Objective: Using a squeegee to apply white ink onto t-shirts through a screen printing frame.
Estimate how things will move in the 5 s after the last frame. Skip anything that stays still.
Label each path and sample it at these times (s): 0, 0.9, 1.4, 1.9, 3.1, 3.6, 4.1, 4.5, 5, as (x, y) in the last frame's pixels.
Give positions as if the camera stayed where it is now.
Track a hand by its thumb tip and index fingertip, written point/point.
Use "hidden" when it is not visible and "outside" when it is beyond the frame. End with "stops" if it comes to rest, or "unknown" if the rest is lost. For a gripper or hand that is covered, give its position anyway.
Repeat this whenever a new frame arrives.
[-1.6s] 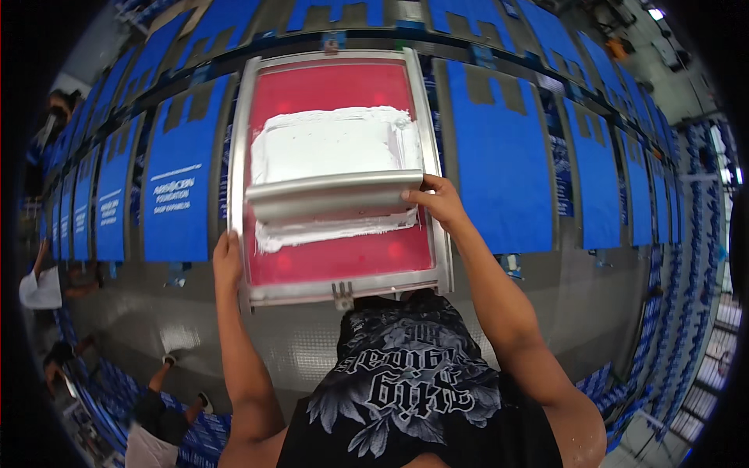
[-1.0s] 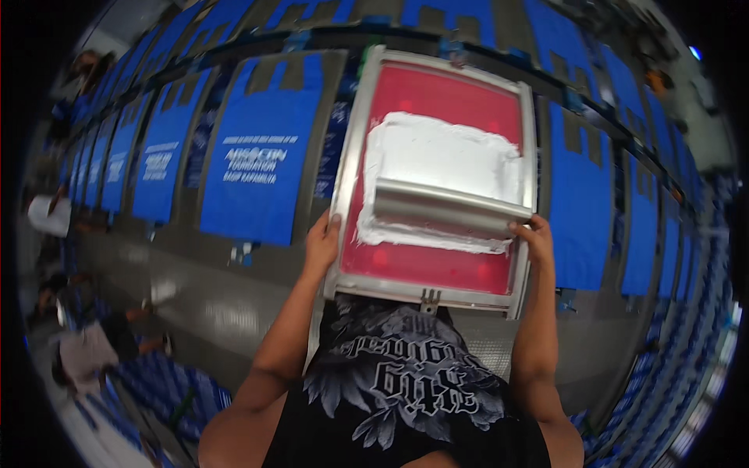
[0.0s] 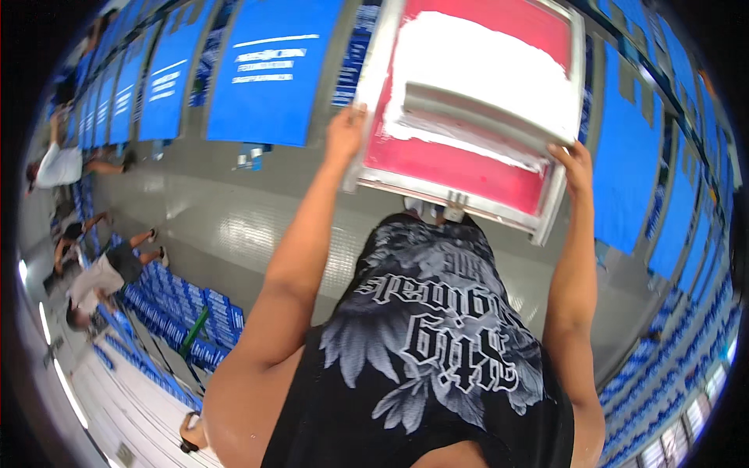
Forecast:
metal printing frame with red screen: (474, 99) (485, 85) (485, 85) (485, 85) (471, 85) (482, 83) (479, 92) (517, 102) (607, 158)
metal squeegee: (486, 118) (479, 109) (495, 52) (496, 48) (475, 23) (477, 167) (484, 110) (515, 126) (605, 177)
left hand: (365, 108)/(359, 103) (409, 112)/(419, 92) (431, 56)/(430, 44) (440, 48)/(436, 36) (452, 226)/(442, 238) (464, 216)/(454, 236) (429, 161)/(407, 170) (385, 123)/(376, 115) (534, 160)/(522, 150)
right hand: (550, 146)/(552, 136) (543, 142)/(535, 127) (555, 99)/(545, 83) (557, 92)/(545, 75) (538, 49)/(527, 29) (521, 185)/(511, 161) (544, 146)/(545, 133) (576, 154)/(575, 141) (640, 203)/(638, 190)

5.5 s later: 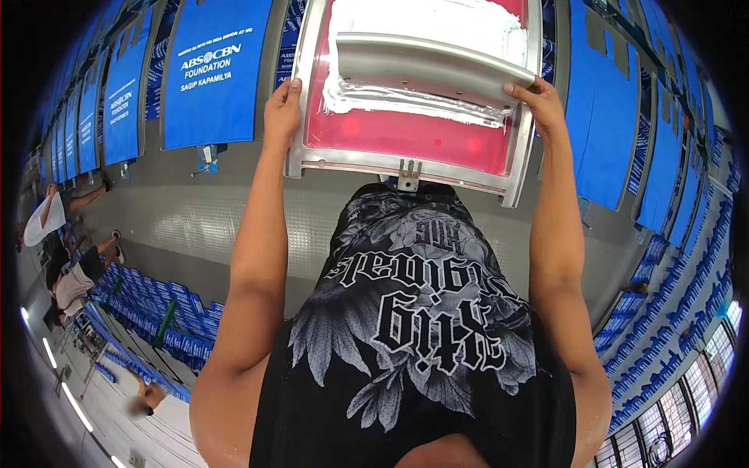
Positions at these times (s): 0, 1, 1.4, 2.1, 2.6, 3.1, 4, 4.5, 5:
metal printing frame with red screen: (421, 58) (429, 44) (429, 44) (429, 44) (429, 44) (429, 44) (428, 45) (417, 57) (513, 80)
metal squeegee: (433, 64) (427, 75) (426, 81) (439, 8) (438, 17) outside (421, 122) (423, 72) (520, 112)
left hand: (297, 80)/(297, 79) (354, 79)/(362, 55) (358, 81)/(364, 66) (379, 14)/outside (382, 21)/(373, 6) (394, 145)/(374, 154) (414, 183)/(404, 201) (298, 95)/(291, 95) (407, 107)/(395, 98)
right hand: (506, 88)/(507, 76) (500, 94)/(490, 75) (506, 103)/(494, 85) (515, 42)/(500, 25) (514, 47)/(500, 33) (512, 14)/outside (477, 139)/(470, 116) (500, 96)/(500, 88) (569, 137)/(570, 126)

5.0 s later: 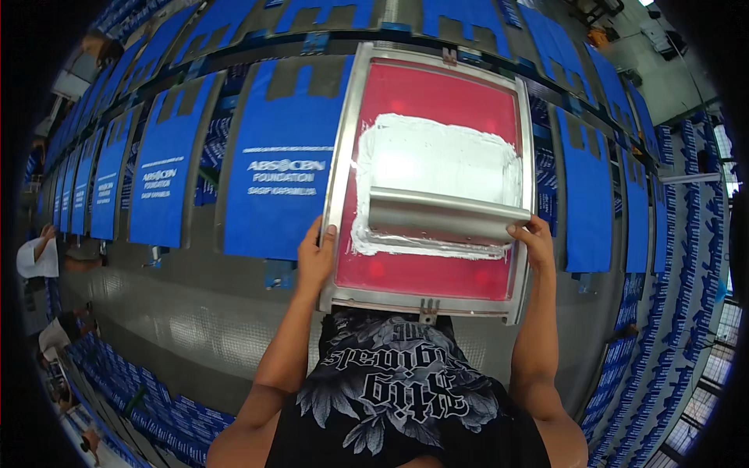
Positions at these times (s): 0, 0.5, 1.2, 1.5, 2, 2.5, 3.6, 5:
metal printing frame with red screen: (435, 181) (415, 180) stops
metal squeegee: (446, 215) (424, 196) (427, 200) (420, 238) (419, 159) (435, 145) (423, 235) (423, 131)
left hand: (323, 226)/(316, 217) (316, 214)/(308, 207) (322, 213)/(312, 207) (348, 224)/(336, 203) (365, 172)/(371, 154) (377, 146)/(386, 133) (365, 241)/(371, 223) (381, 139)/(372, 123)
right hand: (503, 229)/(504, 217) (485, 206)/(485, 196) (486, 211)/(486, 203) (490, 246)/(486, 233) (474, 178)/(466, 166) (494, 165)/(480, 151) (482, 240)/(473, 225) (480, 146)/(468, 133)

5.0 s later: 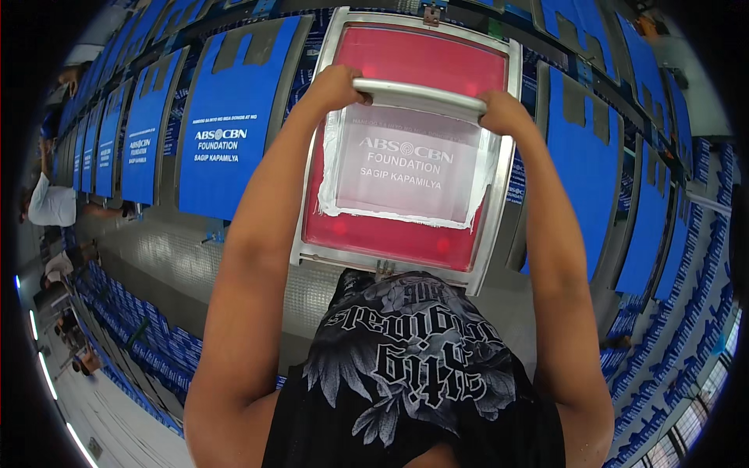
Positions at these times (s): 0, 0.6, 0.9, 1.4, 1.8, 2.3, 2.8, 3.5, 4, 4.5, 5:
metal printing frame with red screen: (410, 144) (406, 141) (405, 147) (402, 147) (397, 154) (505, 179) (556, 197) (549, 191) stops
metal squeegee: (419, 96) (405, 81) (411, 118) (392, 211) (396, 176) (506, 212) (558, 216) (549, 214) (574, 222) (557, 270) (556, 247)
left hand: (367, 104)/(360, 85) (385, 284)/(380, 293) (392, 287)/(389, 299) (388, 270)/(379, 284) (286, 195)/(282, 191) (391, 217)/(379, 200) (480, 227)/(466, 212) (480, 219)/(460, 201) (538, 212)/(542, 201) (512, 269)/(523, 255) (513, 238)/(522, 223)
right hand: (489, 120)/(476, 103) (469, 99)/(456, 78) (469, 148)/(452, 123) (461, 232)/(460, 215) (466, 196)/(473, 182) (570, 241)/(572, 222) (604, 237)/(605, 220) (597, 236)/(599, 218) (605, 241)/(604, 230) (591, 278)/(589, 263) (596, 257)/(590, 240)

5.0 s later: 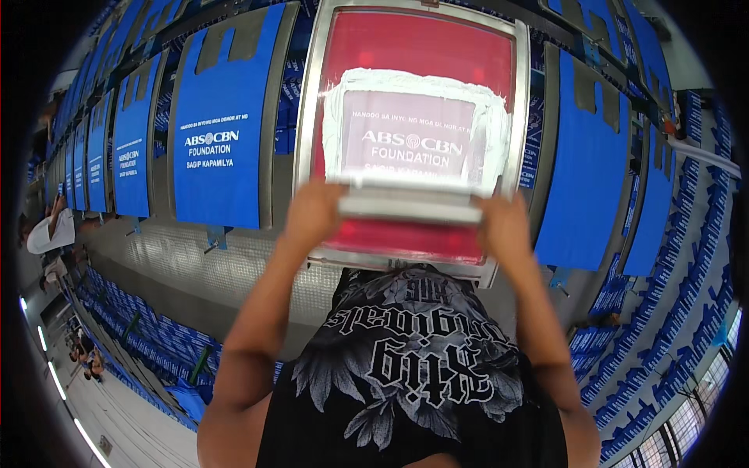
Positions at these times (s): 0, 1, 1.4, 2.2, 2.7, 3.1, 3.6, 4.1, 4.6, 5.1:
metal printing frame with red screen: (415, 135) (415, 135) (415, 135) (411, 131) (411, 135) (408, 134) (422, 143) (596, 212) (573, 187) (525, 169)
metal squeegee: (410, 205) (416, 151) (430, 100) (406, 58) (400, 226) (402, 197) (422, 169) (598, 228) (573, 201) (537, 194)
left hand: (343, 199)/(351, 180) (352, 162)/(351, 141) (371, 107)/(363, 91) (404, 281)/(398, 294) (405, 282)/(401, 298) (393, 268)/(380, 282) (289, 191)/(286, 182) (532, 234)/(515, 208) (494, 228)/(476, 208) (418, 226)/(407, 208)
right hand: (491, 217)/(478, 193) (499, 181)/(486, 161) (501, 127)/(489, 109) (475, 70)/(457, 47) (459, 245)/(442, 221) (478, 218)/(480, 197) (492, 189)/(495, 174) (639, 270)/(642, 253) (620, 231)/(620, 214) (591, 211)/(589, 193)

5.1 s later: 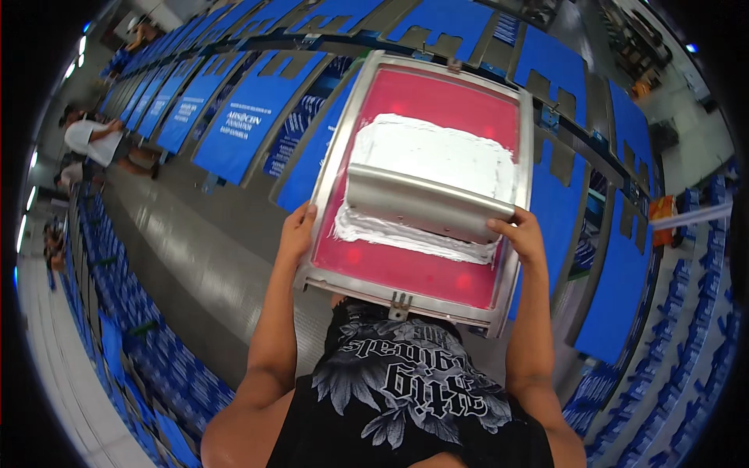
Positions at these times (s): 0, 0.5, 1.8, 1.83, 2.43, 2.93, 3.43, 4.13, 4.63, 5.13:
metal printing frame with red screen: (424, 185) (444, 188) (466, 196) (464, 194) (458, 191) stops
metal squeegee: (429, 202) (447, 199) (469, 216) (469, 215) (471, 208) (451, 229) (465, 200) (447, 220) (443, 235) (438, 248)
left hand: (316, 205)/(319, 200) (342, 185)/(342, 184) (377, 221)/(377, 205) (375, 271)/(391, 253) (196, 333)/(204, 334) (261, 332)/(263, 348) (409, 177)/(417, 167) (395, 204)/(406, 192) (387, 217)/(401, 204) (385, 223)/(396, 211)
right hand: (492, 223)/(494, 210) (503, 223)/(507, 215) (517, 239)/(521, 231) (517, 242)/(522, 233) (522, 244)/(526, 235) (510, 260)/(513, 245) (519, 237)/(515, 220) (504, 248)/(498, 229) (498, 261)/(491, 244) (498, 271)/(490, 252)

